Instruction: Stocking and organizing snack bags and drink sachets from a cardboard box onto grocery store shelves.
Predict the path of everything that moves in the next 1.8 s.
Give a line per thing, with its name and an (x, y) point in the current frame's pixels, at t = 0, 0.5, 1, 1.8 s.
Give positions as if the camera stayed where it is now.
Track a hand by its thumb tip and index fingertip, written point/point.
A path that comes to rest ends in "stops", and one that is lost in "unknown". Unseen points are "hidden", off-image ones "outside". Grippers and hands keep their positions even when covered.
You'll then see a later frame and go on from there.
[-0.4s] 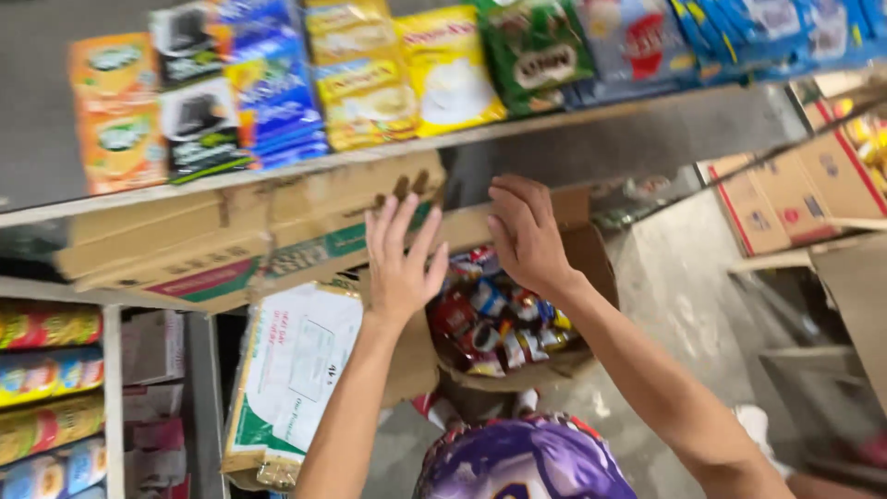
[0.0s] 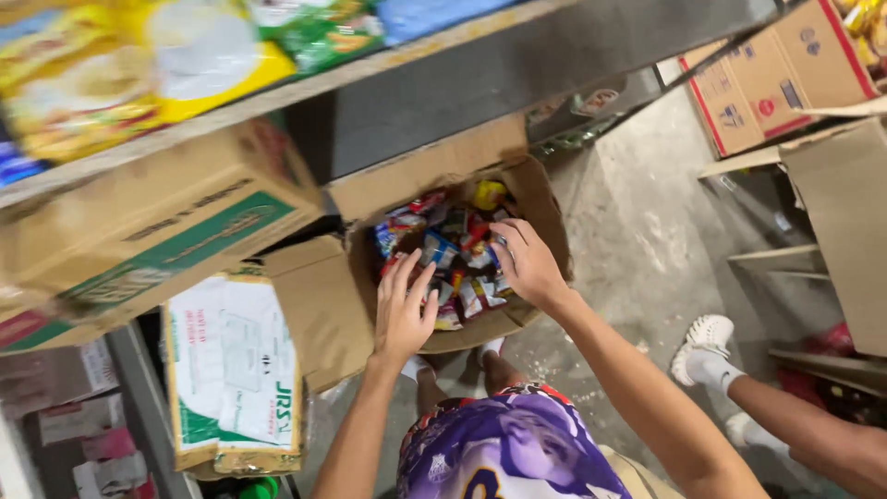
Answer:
left hand: (434, 293)/(433, 262) (509, 324)/(507, 293) (490, 315)/(485, 288) (442, 271)/(439, 254)
right hand: (496, 247)/(494, 227) (569, 268)/(569, 255) (527, 280)/(527, 271) (491, 263)/(490, 260)

